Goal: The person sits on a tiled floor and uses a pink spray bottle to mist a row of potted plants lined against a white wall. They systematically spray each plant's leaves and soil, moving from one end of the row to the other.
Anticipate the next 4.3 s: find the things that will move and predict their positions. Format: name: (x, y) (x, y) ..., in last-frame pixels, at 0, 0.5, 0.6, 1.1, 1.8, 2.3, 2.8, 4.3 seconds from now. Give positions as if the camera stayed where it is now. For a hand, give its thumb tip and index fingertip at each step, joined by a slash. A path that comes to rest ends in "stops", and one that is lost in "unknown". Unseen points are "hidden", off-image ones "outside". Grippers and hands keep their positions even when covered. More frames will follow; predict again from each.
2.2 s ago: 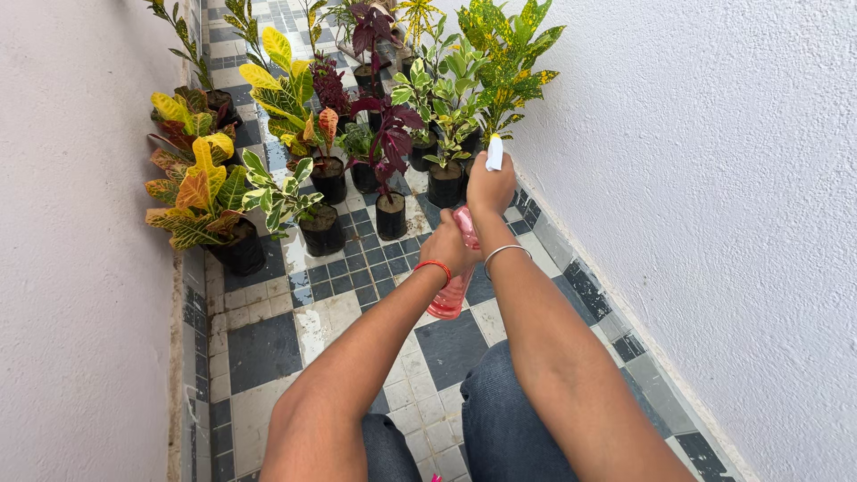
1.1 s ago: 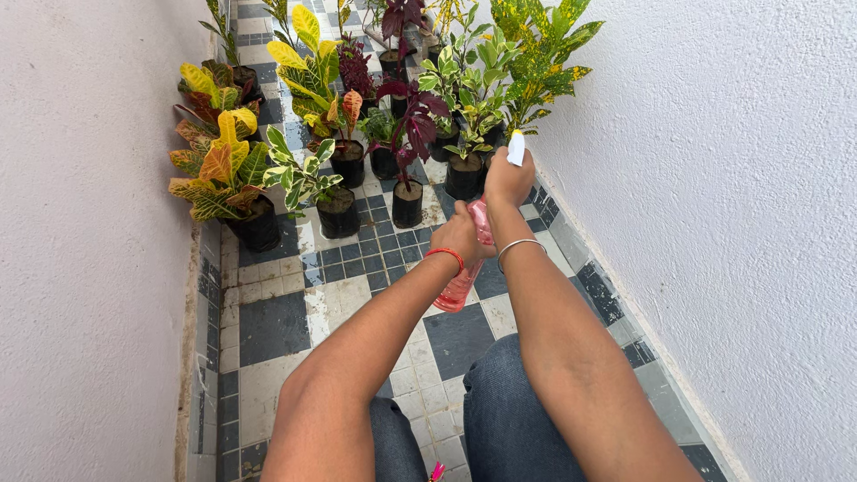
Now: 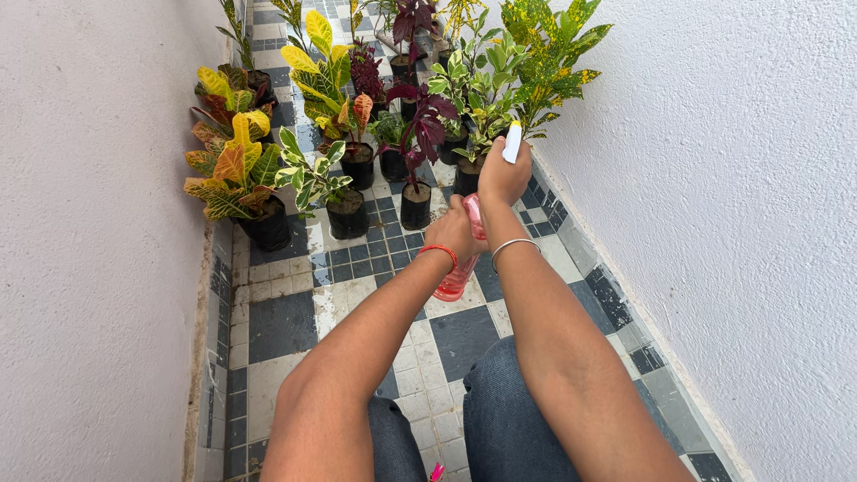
pink spray bottle: (477, 220) (473, 217) (469, 214) (458, 212) (451, 220) (414, 145) (405, 132) (403, 157)
left hand: (495, 247)/(458, 209) (495, 243)/(455, 207) (491, 233)/(451, 203) (484, 228)/(444, 202) (481, 236)/(437, 209) (449, 152)/(396, 130) (433, 139)/(387, 105) (432, 158)/(386, 138)
right hand: (503, 139)/(505, 147) (485, 133)/(489, 143) (472, 129)/(477, 139) (455, 125)/(459, 137) (452, 128)/(457, 138) (401, 35)/(399, 44) (388, 30)/(391, 29) (373, 66)/(378, 73)

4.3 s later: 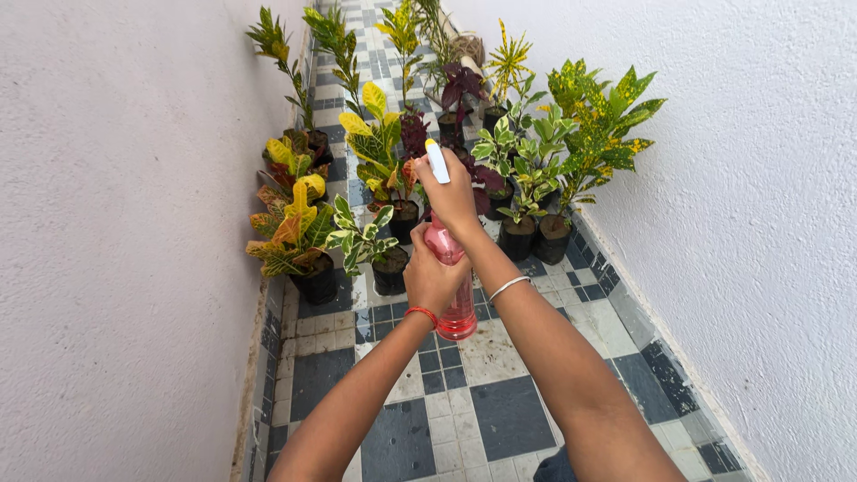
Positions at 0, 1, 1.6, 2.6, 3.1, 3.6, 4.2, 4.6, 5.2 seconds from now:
pink spray bottle: (446, 248) (387, 281) (383, 291) (434, 282) (442, 297) (409, 305) (415, 309) (425, 310) (441, 310)
left hand: (476, 250)/(429, 227) (419, 281)/(363, 258) (413, 289)/(356, 270) (461, 284)/(416, 270) (459, 293)/(422, 283) (433, 299)/(391, 295) (438, 304)/(397, 298) (449, 307)/(408, 299) (465, 309)/(419, 298)
right hand: (419, 162)/(423, 166) (336, 197)/(340, 195) (322, 207)/(331, 210) (416, 198)/(415, 207) (416, 216)/(420, 222) (366, 234)/(372, 233) (384, 231)/(391, 238) (401, 231)/(407, 238) (431, 230)/(436, 236)

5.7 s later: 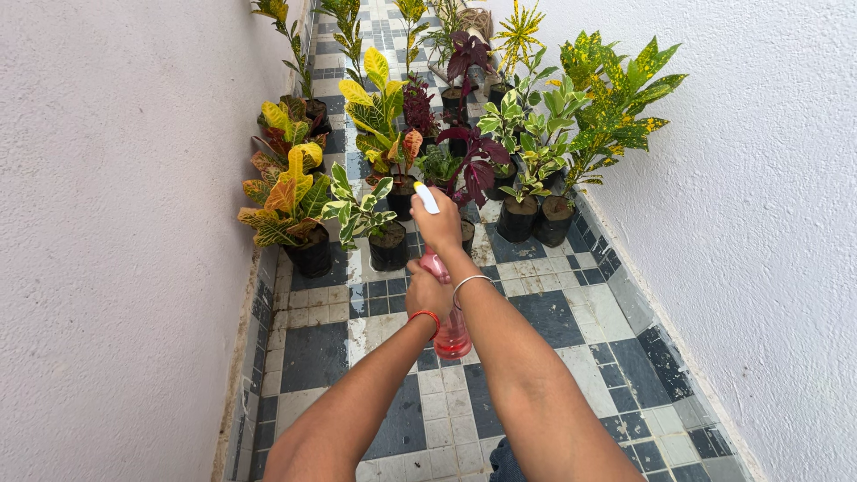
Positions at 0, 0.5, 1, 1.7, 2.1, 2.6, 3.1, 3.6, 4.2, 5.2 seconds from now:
pink spray bottle: (439, 274) (410, 278) (411, 281) (425, 300) (420, 308) (398, 370) (396, 355) (413, 344) (479, 335) (551, 346)
left hand: (455, 274)/(420, 264) (434, 277)/(388, 264) (436, 282)/(390, 270) (452, 315)/(411, 279) (453, 310)/(405, 295) (429, 377)/(384, 349) (429, 348)/(384, 334) (447, 349)/(403, 325) (513, 347)/(469, 311) (579, 361)/(542, 320)
right hand: (415, 196)/(415, 201) (356, 213)/(358, 216) (364, 213)/(364, 211) (414, 217)/(412, 218) (395, 231)/(397, 220) (374, 304)/(388, 284) (362, 290)/(368, 275) (399, 279)/(403, 264) (482, 263)/(489, 250) (582, 270)/(581, 271)

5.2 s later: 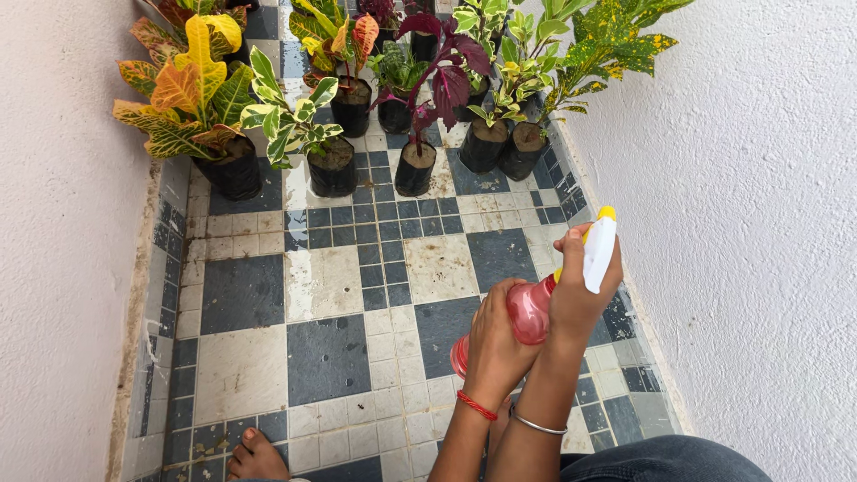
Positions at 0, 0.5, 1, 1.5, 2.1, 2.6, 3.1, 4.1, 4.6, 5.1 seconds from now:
pink spray bottle: (528, 311) (475, 298) (432, 296) (382, 301) (350, 312) (318, 306) (360, 118) (354, 165) (378, 169) (419, 182)
left hand: (555, 328)/(519, 281) (505, 307)/(464, 273) (464, 300)/(425, 273) (414, 296)/(375, 282) (373, 296)/(347, 296) (364, 293)/(315, 297) (395, 113)/(321, 65) (376, 158)/(325, 130) (407, 166)/(355, 136) (449, 187)/(400, 153)
right hand: (574, 230)/(572, 231) (491, 221)/(497, 211) (422, 229)/(438, 202) (357, 240)/(368, 210) (302, 262)/(307, 236) (256, 265)/(256, 249) outside (294, 58)/(299, 49) (328, 62)/(334, 60) (387, 71)/(393, 80)

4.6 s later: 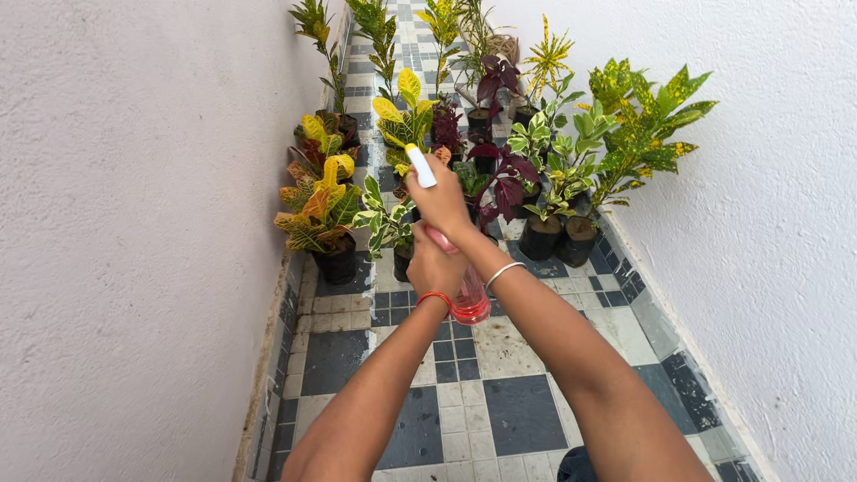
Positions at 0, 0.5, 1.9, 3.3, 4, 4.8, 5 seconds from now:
pink spray bottle: (446, 245) (478, 255) (538, 253) (474, 267) (449, 275) (427, 295) (433, 303)
left hand: (469, 242)/(428, 221) (503, 259)/(461, 233) (560, 271)/(529, 228) (500, 270)/(458, 247) (475, 275)/(431, 257) (448, 292)/(406, 282) (456, 304)/(414, 289)
right hand: (412, 171)/(415, 169) (453, 174)/(457, 180) (562, 168)/(559, 176) (469, 185)/(468, 193) (426, 192)/(432, 199) (381, 226)/(390, 229) (395, 231)/(402, 236)

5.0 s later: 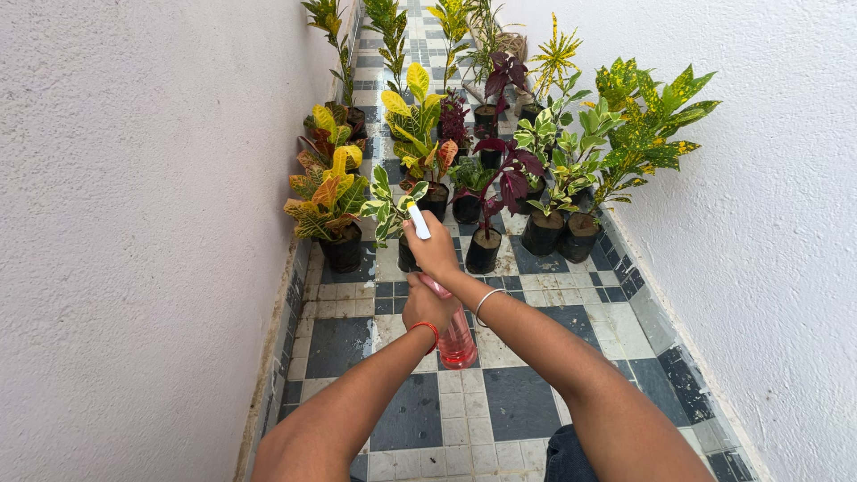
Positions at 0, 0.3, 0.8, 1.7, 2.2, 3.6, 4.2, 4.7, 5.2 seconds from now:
pink spray bottle: (441, 293) (457, 299) (474, 291) (506, 302) (540, 310) (553, 301) (574, 297) (577, 302) (588, 281)
left hand: (462, 295)/(422, 280) (481, 298)/(436, 283) (498, 295)/(455, 277) (528, 315)/(490, 281) (554, 349)/(508, 300) (574, 362)/(520, 303) (530, 349)/(519, 333) (574, 364)/(534, 339) (618, 303)/(559, 239)
right hand: (407, 221)/(412, 227) (421, 225)/(429, 233) (447, 215)/(453, 224) (498, 213)/(502, 226) (573, 233)/(566, 235) (565, 214)/(571, 209) (600, 217)/(608, 208) (588, 223)/(599, 213) (606, 219)/(615, 211)

